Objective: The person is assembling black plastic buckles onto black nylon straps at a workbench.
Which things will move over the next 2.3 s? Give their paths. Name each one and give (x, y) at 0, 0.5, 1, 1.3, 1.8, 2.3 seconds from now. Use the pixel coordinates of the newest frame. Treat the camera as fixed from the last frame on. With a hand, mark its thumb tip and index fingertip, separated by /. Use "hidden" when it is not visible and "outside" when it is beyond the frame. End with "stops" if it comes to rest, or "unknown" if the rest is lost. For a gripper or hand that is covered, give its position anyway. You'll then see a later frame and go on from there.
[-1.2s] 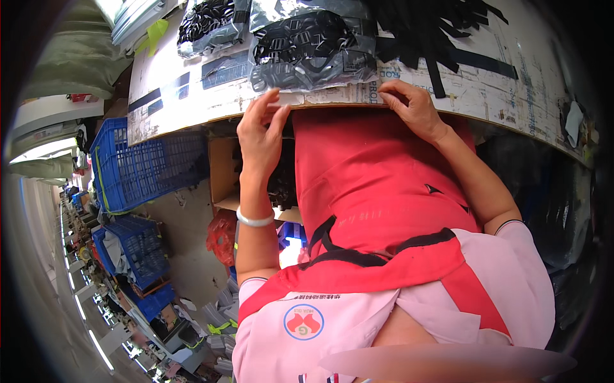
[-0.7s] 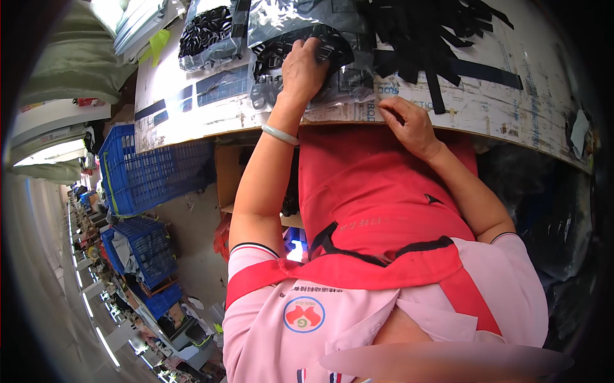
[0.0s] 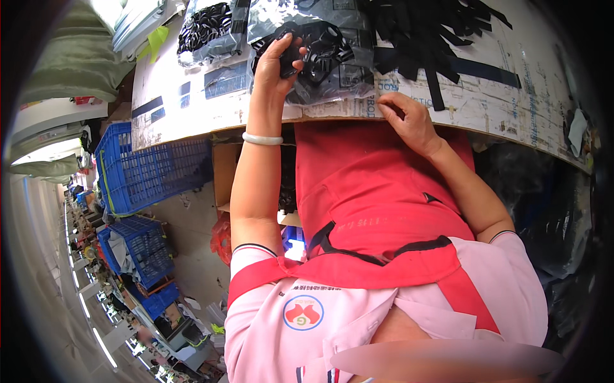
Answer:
handful of black plastic buckles: (290, 59) (358, 141) (362, 145) (362, 153) (362, 139) (364, 141)
black plastic buckle: hidden (371, 108) (387, 136) (379, 129) (380, 123) (383, 122)
black nylon strap: (434, 86) (434, 86) (434, 86) (431, 86) (402, 154) (400, 150)
left hand: (287, 36)/(291, 38) (371, 124)/(378, 115) (383, 142)/(384, 129) (378, 133)/(380, 126) stops
right hand: (384, 108)/(383, 103) (379, 108)/(377, 108) (396, 128)/(387, 135) (440, 109)/(437, 92) (398, 142)/(395, 144) (395, 127)/(391, 136)

